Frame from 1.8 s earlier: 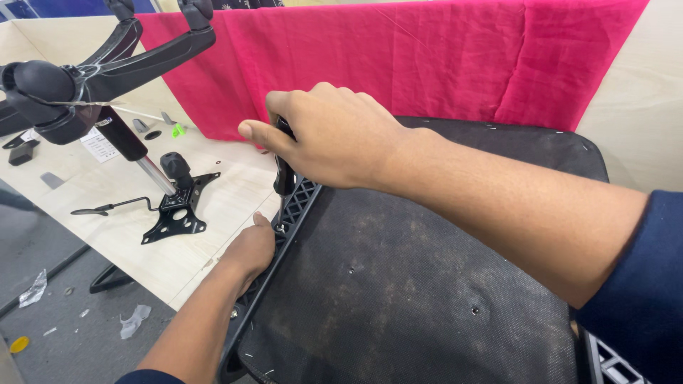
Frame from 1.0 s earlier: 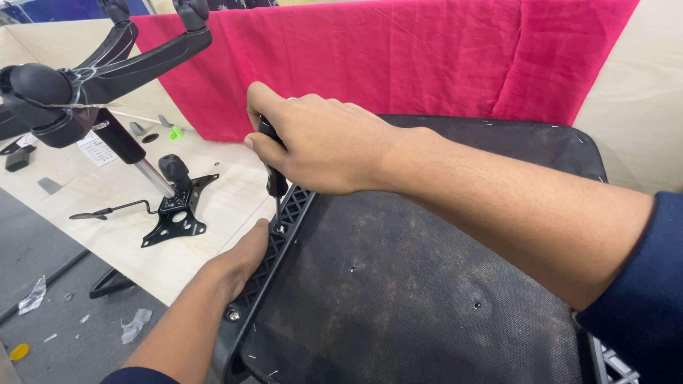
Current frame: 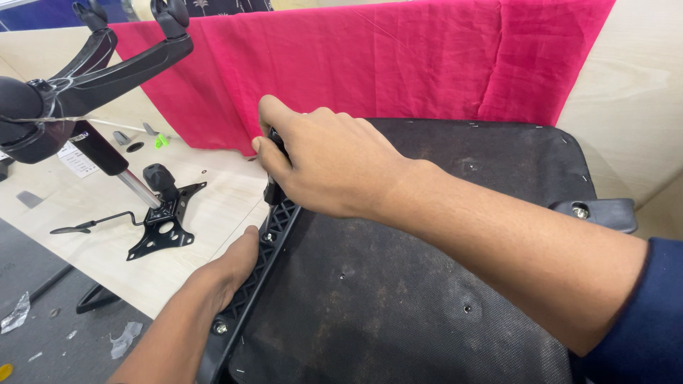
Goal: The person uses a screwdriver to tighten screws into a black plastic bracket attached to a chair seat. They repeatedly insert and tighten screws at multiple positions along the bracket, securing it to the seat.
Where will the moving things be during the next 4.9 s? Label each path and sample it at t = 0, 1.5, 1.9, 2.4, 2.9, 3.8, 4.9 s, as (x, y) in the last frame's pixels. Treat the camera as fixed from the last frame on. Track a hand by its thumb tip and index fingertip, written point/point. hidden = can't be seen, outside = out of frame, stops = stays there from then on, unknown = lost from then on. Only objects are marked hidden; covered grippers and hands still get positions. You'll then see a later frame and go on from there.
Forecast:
black-handled screwdriver: (274, 189) (262, 189) (247, 201) (253, 189) (239, 203) (242, 196) (244, 194)
right hand: (272, 146)/(285, 140) (232, 144)/(264, 142) (203, 156)/(233, 135) (207, 143)/(246, 135) (165, 163)/(207, 154) (181, 152)/(220, 147) (195, 152)/(217, 148)

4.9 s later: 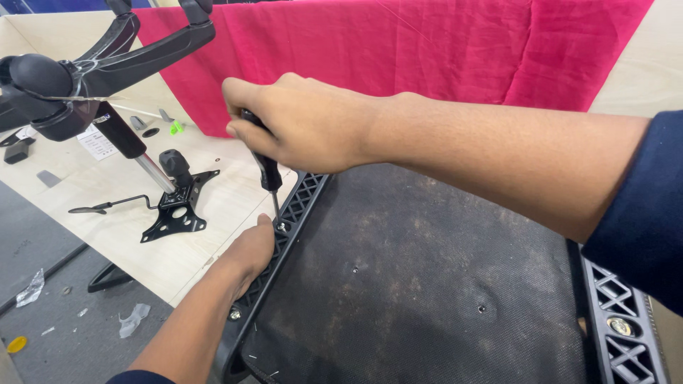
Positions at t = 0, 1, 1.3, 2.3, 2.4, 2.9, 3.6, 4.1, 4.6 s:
black-handled screwdriver: (269, 173) (265, 171) (264, 177) (269, 174) (269, 175) (283, 169) (267, 176) (261, 179) (267, 178)
right hand: (226, 126)/(246, 125) (220, 129)/(244, 123) (214, 135)/(241, 121) (218, 128)/(259, 126) (228, 124)/(248, 126) (260, 116)/(289, 121) (236, 143)/(237, 118) (221, 155)/(225, 125) (228, 154)/(236, 123)

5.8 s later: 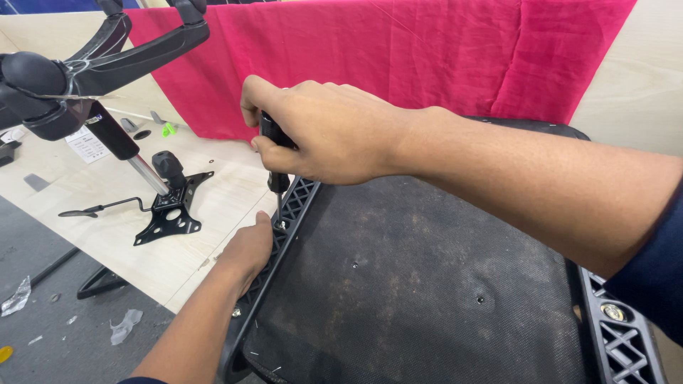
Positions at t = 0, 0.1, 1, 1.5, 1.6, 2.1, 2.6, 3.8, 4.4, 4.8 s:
black-handled screwdriver: (279, 177) (279, 184) (381, 199) (381, 202) (382, 202) (378, 203) (377, 203) (369, 196) (380, 208) (379, 209)
left hand: (259, 216)/(260, 241) (259, 216)/(258, 240) (275, 228)/(277, 220) (277, 227)/(277, 226) (276, 226)/(274, 228) (277, 227)/(271, 228) (273, 219)/(258, 220) (280, 228)/(273, 214) (273, 220)/(258, 221) (277, 222)/(259, 225)
right hand: (251, 144)/(258, 122) (267, 151)/(264, 126) (413, 170)/(407, 179) (414, 172)/(407, 182) (414, 173)/(408, 182) (410, 173)/(405, 185) (410, 173)/(406, 186) (405, 158)/(399, 174) (413, 174)/(407, 189) (411, 173)/(407, 190)

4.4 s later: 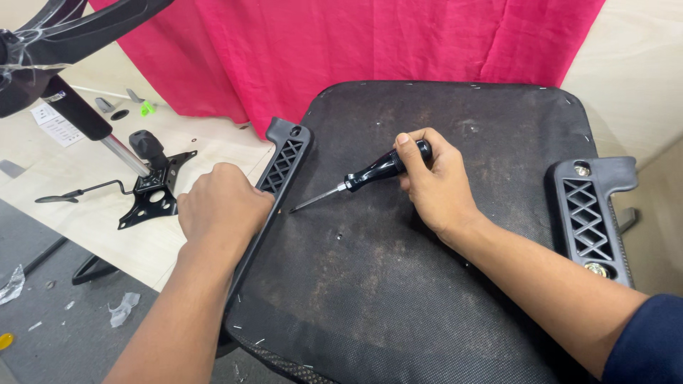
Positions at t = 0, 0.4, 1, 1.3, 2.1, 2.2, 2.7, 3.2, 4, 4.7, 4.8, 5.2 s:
left hand: (256, 192)/(242, 194) (261, 195)/(242, 198) (259, 196)/(248, 202) (261, 195)/(250, 205) (257, 196)/(257, 198) (253, 196)/(254, 202) (257, 194)/(247, 205) (256, 198)/(255, 205) (263, 200)/(258, 196) (262, 196)/(255, 198) (263, 197)/(256, 201) (265, 197)/(253, 204)
right hand: (400, 137)/(394, 153) (397, 136)/(394, 154) (392, 142)/(390, 159) stops

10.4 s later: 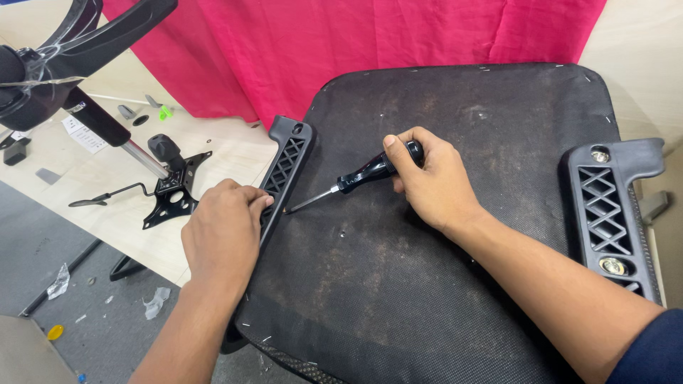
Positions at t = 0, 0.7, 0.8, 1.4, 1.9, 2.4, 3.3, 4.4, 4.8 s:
black-handled screwdriver: (360, 177) (361, 175) (361, 175) (361, 176) (361, 176) (360, 175) (361, 175) (366, 173) (336, 185)
left hand: (268, 197)/(263, 199) (269, 194)/(252, 201) (271, 197)/(263, 200) (263, 200)/(258, 203) (269, 195)/(249, 200) (267, 197)/(259, 192) (270, 194)/(263, 210) (230, 220)/(228, 222) (218, 226)/(221, 229)
right hand: (386, 140)/(387, 157) (387, 138)/(388, 156) (388, 138)/(388, 156) (389, 139)/(390, 157) (389, 138)/(390, 156) (387, 138)/(388, 156) (388, 138)/(389, 157) (406, 128)/(395, 149) (375, 136)/(362, 157)

